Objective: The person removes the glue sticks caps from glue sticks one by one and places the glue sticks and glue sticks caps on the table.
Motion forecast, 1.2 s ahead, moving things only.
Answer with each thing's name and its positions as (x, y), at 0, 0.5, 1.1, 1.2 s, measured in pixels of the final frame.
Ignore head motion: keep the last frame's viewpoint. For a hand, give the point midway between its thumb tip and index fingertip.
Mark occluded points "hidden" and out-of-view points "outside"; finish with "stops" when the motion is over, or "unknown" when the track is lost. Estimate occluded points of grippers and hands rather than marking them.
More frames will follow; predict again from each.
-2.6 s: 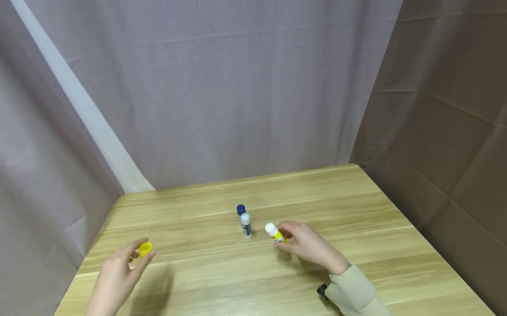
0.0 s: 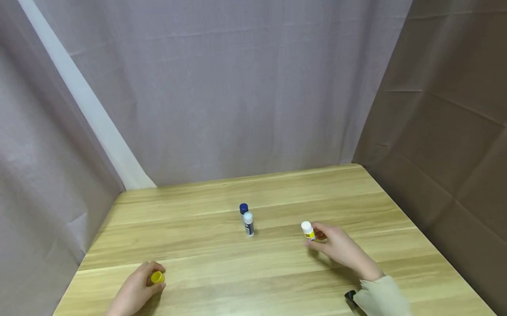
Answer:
yellow glue stick: (309, 233) (333, 231) (349, 233) (349, 234)
right hand: (313, 237) (336, 236) (348, 239) (348, 240)

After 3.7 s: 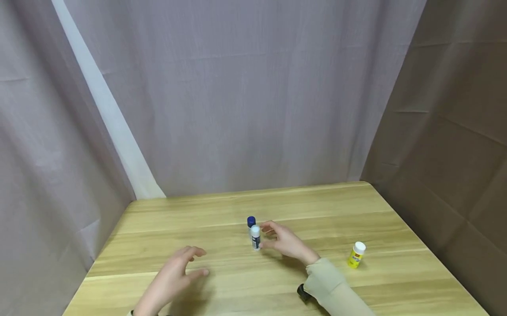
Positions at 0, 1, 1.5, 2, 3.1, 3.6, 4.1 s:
dark-labeled glue stick: (256, 239) (256, 240) (258, 249) (258, 250) (254, 270) stops
translucent cap: (255, 229) (255, 232) (257, 240) (257, 242) (246, 264) (243, 266) (241, 258)
left hand: (217, 261) (224, 265) (227, 268) (232, 271) (263, 265) (260, 267) (258, 258)
right hand: (267, 233) (259, 242) (262, 253) (263, 258) (256, 276) stops

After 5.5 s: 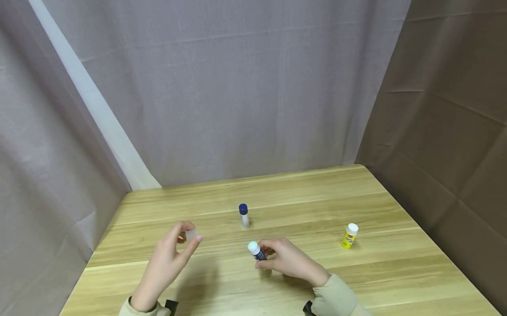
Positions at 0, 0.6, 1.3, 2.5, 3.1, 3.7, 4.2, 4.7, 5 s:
dark-labeled glue stick: (258, 253) (261, 252) (261, 252) (265, 254) (267, 255) (291, 251) (334, 260) (354, 261) (357, 260)
translucent cap: (192, 236) (194, 238) (188, 243) (189, 280) (187, 283) stops
left hand: (209, 233) (207, 239) (198, 245) (200, 278) (200, 282) stops
right hand: (264, 260) (266, 259) (266, 259) (270, 261) (272, 262) (295, 256) (336, 262) (353, 261) (356, 258)

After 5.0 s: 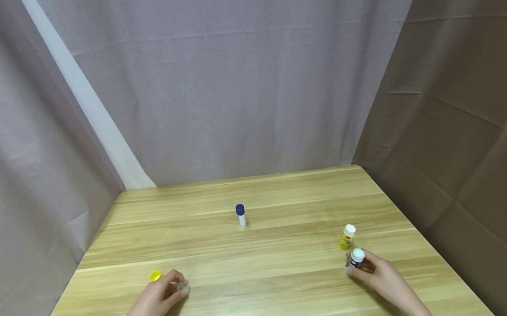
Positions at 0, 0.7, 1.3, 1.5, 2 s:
right hand: (353, 259) (372, 261) (352, 248) (325, 230) (282, 208)

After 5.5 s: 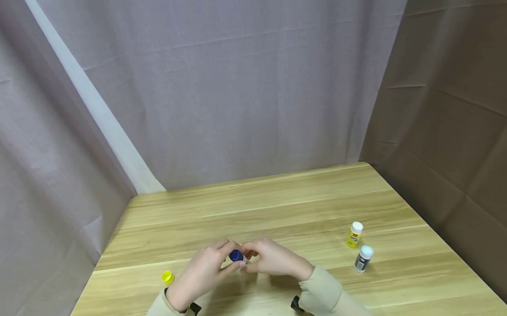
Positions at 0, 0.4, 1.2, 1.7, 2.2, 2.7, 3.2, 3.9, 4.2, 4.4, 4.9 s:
white glue stick: (243, 262) (244, 259) (244, 257) (244, 256) (241, 250) (243, 254) stops
dark blue cap: (236, 255) (237, 256) (234, 253) (233, 251) (226, 243) (195, 222) (178, 218) (184, 224) (190, 230) (192, 238) (195, 256)
left hand: (251, 257) (252, 258) (249, 255) (248, 253) (240, 243) (210, 220) (193, 215) (197, 221) (204, 229) (207, 238) (209, 256)

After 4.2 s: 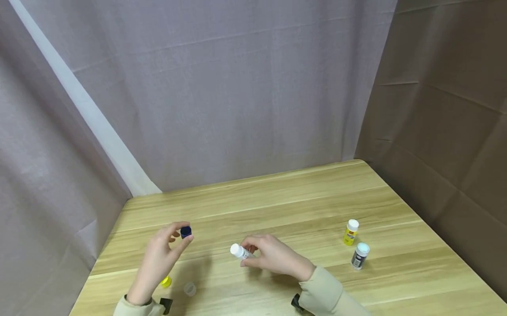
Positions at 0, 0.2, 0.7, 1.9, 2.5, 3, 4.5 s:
white glue stick: (242, 253) (242, 252) (241, 253) (250, 242) (295, 219) (311, 223) (318, 228)
dark blue cap: (186, 232) (189, 240) (192, 258) (190, 262) stops
left hand: (200, 230) (204, 239) (206, 257) (203, 263) (199, 257) (202, 258) (191, 250)
right hand: (248, 258) (249, 257) (248, 258) (255, 244) (299, 218) (317, 223) (326, 207)

